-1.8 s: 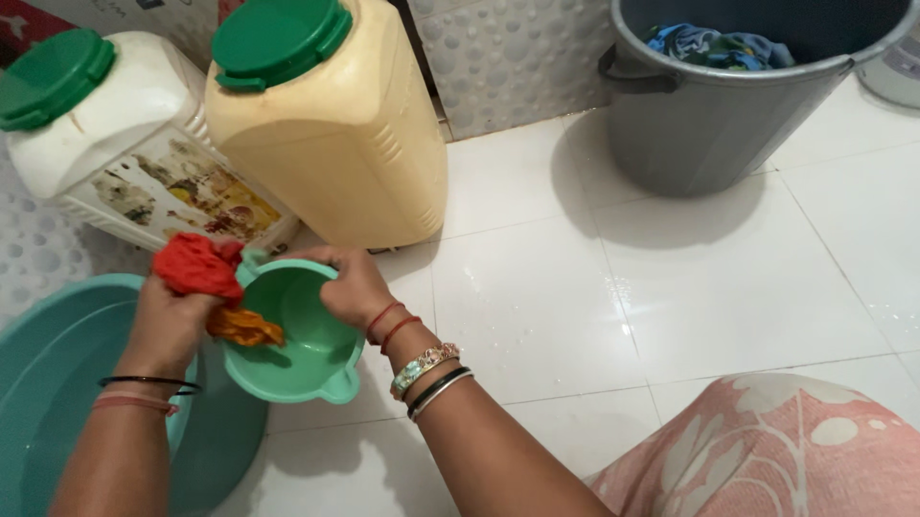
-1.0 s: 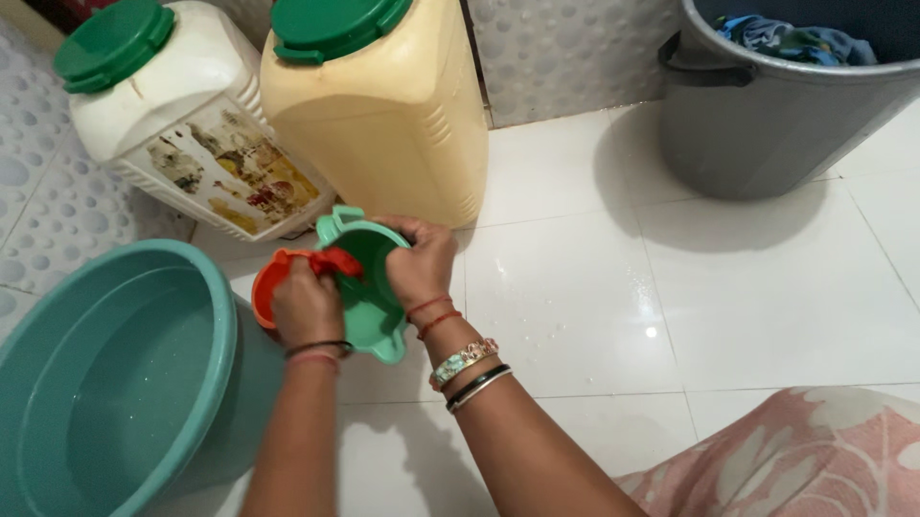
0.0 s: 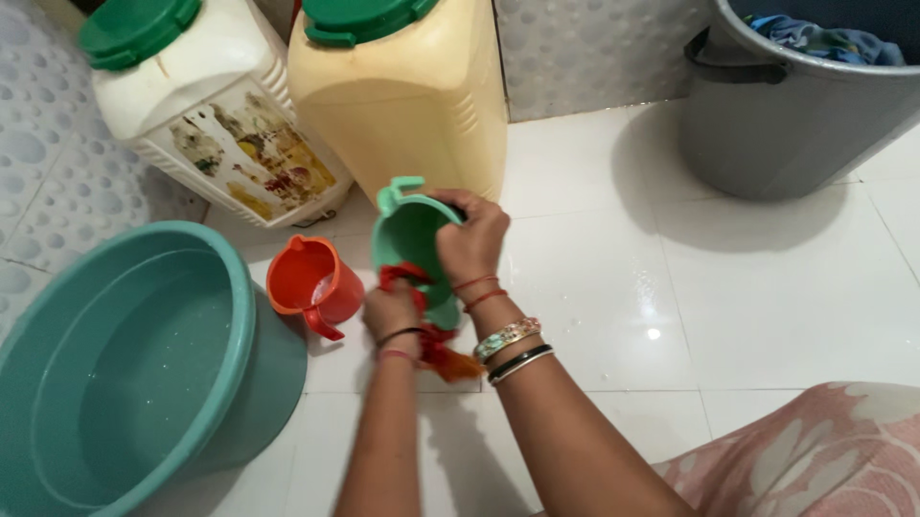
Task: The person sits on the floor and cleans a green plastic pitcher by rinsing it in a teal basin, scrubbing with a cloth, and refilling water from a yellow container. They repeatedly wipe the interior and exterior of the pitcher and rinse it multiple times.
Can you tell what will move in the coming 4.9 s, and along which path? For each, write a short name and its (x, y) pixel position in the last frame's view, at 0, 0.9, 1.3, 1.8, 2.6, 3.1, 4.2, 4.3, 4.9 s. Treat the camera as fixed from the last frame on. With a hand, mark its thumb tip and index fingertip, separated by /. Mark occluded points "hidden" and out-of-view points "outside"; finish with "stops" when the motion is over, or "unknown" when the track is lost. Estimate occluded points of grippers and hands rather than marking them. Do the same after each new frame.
green plastic pitcher: (417, 258) (428, 215) (251, 163) (94, 354) (170, 330) (207, 340) (202, 310) (204, 311) (147, 306)
left hand: (398, 278)/(397, 291) (392, 304)/(401, 223) (261, 237)/(218, 203) (100, 373)/(93, 361) (199, 368)/(183, 358) (255, 366)/(246, 355) (233, 345)/(228, 337) (217, 322)/(215, 324) (106, 343)/(124, 318)
right hand: (454, 221)/(433, 197) (479, 229)/(492, 193) (376, 219)/(369, 197) (166, 362)/(154, 334) (234, 329)/(254, 331) (270, 332)/(269, 339) (276, 305)/(273, 319) stops

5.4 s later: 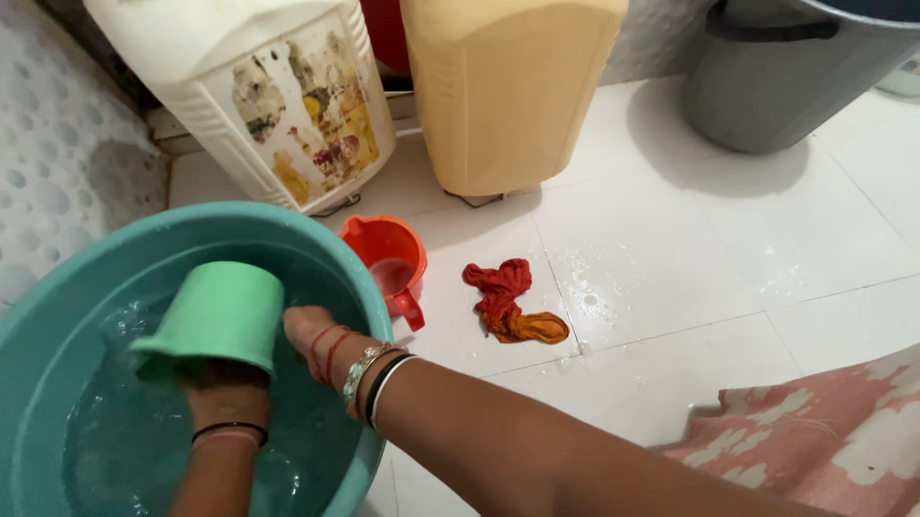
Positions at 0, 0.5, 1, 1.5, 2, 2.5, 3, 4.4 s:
green plastic pitcher: (218, 325) (206, 367) (224, 342) (240, 358) (85, 318) (171, 310) (211, 336) (148, 309)
left hand: (270, 369)/(253, 343) (291, 377)/(265, 358) (287, 373)/(270, 358) (192, 333)/(188, 339) (2, 345)/(37, 308) (84, 347)/(107, 309) (278, 371)/(252, 350) (107, 374)/(131, 349)
right hand: (304, 342)/(303, 344) (331, 355)/(324, 347) (306, 334)/(311, 329) (306, 300)/(302, 307) (284, 302)/(269, 316) (296, 295)/(296, 314) (310, 300)/(302, 314) (172, 313)/(228, 248)

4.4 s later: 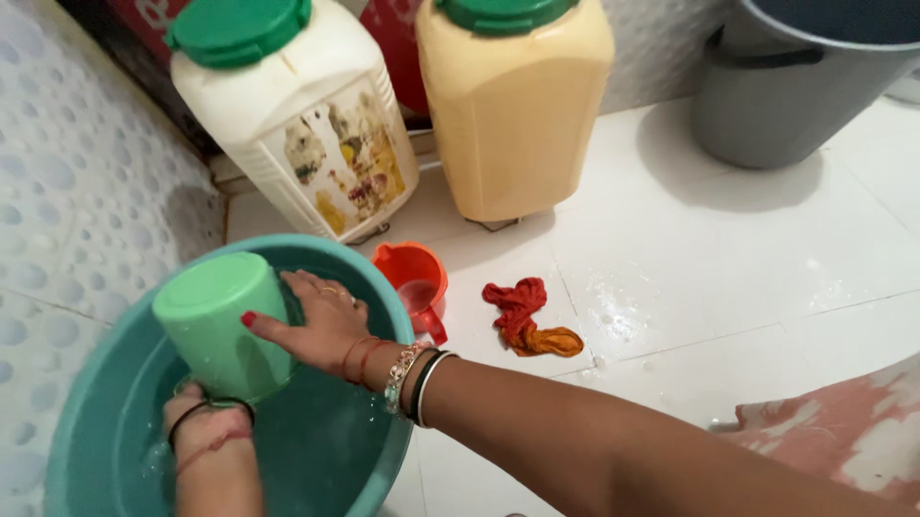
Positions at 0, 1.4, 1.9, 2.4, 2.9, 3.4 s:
green plastic pitcher: (227, 326) outside outside outside outside outside
left hand: (194, 379)/(211, 360) outside/(372, 7) (410, 12)/(402, 31) outside/(416, 5) outside (559, 167)/(547, 169)
right hand: (253, 327)/(289, 277) outside outside outside (663, 7)/outside (630, 164)/(608, 156)

